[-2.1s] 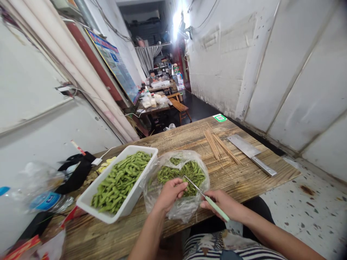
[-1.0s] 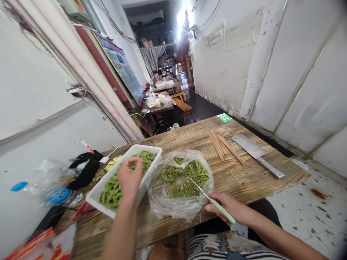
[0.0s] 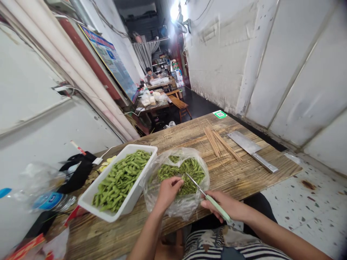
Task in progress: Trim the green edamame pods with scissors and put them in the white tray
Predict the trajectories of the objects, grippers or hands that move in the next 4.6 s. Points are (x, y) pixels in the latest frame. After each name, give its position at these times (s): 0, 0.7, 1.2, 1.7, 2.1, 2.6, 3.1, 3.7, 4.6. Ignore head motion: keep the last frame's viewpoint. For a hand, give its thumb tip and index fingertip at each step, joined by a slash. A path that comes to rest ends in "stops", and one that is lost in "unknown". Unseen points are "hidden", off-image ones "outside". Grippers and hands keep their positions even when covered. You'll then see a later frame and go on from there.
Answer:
green edamame pod: hidden hidden hidden hidden hidden (173, 184) (180, 186) (180, 183) (185, 187)
left hand: (184, 181)/(185, 185) (184, 180)/(184, 182) (184, 180)/(183, 182) (124, 160)/(122, 160) (163, 180)/(168, 177) (176, 186)/(177, 182) (184, 184)/(184, 187) (184, 182)/(183, 182) (189, 186)/(188, 191)
right hand: (202, 202)/(203, 205) (201, 202)/(203, 204) (200, 203)/(202, 206) (200, 206)/(203, 208) (201, 205)/(204, 207) (200, 206)/(202, 207) (199, 207)/(201, 208) (200, 204)/(204, 207) (201, 211)/(200, 204)

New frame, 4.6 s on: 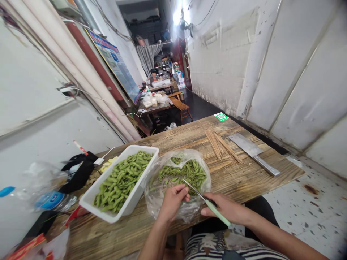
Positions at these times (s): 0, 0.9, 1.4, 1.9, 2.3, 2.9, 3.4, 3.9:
green edamame pod: hidden hidden (181, 179) (185, 183) (187, 186) (184, 185) (182, 187) hidden
left hand: (190, 188)/(189, 193) (157, 171)/(158, 169) (182, 180)/(182, 179) (188, 183)/(187, 181) (190, 186)/(187, 185) (185, 182)/(181, 183) (178, 181)/(176, 184) (160, 176)/(163, 171)
right hand: (202, 213)/(201, 206) (203, 206)/(207, 208) (203, 205)/(203, 206) (201, 205)/(202, 206) (199, 207)/(207, 210) (201, 207)/(201, 208) (199, 207)/(203, 210) (201, 203)/(203, 206)

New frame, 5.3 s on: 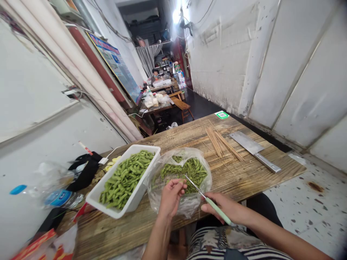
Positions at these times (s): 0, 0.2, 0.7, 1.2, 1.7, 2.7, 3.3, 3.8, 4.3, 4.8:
green edamame pod: hidden hidden hidden hidden hidden (176, 187) (185, 185) (183, 181) (184, 180) hidden
left hand: (185, 182)/(184, 181) (186, 183)/(186, 183) (187, 184)/(188, 190) (122, 164)/(120, 161) (165, 175)/(168, 174) (177, 189)/(177, 190) (188, 186)/(187, 187) (183, 179)/(180, 180) (184, 178)/(180, 183) (134, 164)/(132, 163)

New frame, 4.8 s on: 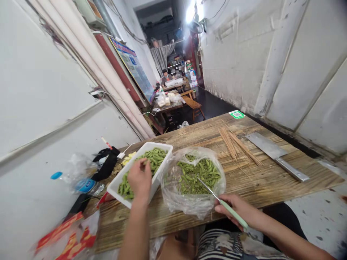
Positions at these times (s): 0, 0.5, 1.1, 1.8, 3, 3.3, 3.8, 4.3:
left hand: (149, 161)/(147, 159) (190, 181)/(193, 181) (199, 185)/(199, 184) (200, 184)/(202, 187) (180, 171)/(184, 171) (185, 177)/(188, 176) (200, 183)/(199, 184) (202, 185)/(201, 186)

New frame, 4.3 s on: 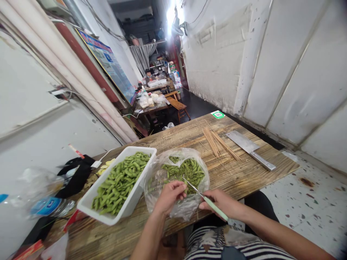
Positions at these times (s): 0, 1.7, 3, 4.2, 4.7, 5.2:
left hand: (187, 185)/(186, 187) (167, 187)/(170, 185) (181, 181)/(177, 182) (149, 171)/(146, 170) (152, 166)/(154, 167) (174, 179)/(174, 179)

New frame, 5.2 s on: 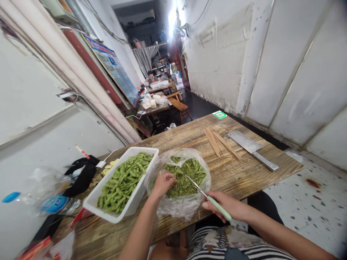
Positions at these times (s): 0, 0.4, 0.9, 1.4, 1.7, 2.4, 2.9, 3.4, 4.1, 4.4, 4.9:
green edamame pod: (175, 178) (183, 185) (183, 184) (186, 182) (186, 183) hidden hidden hidden hidden hidden hidden
left hand: (175, 179)/(176, 179) (186, 184)/(185, 186) (187, 183)/(185, 187) (187, 180)/(185, 183) (185, 179)/(182, 183) (186, 181)/(185, 182) (187, 180)/(183, 184) (187, 180)/(184, 179) (144, 164)/(144, 161) (149, 166)/(152, 163) (180, 176)/(178, 179)

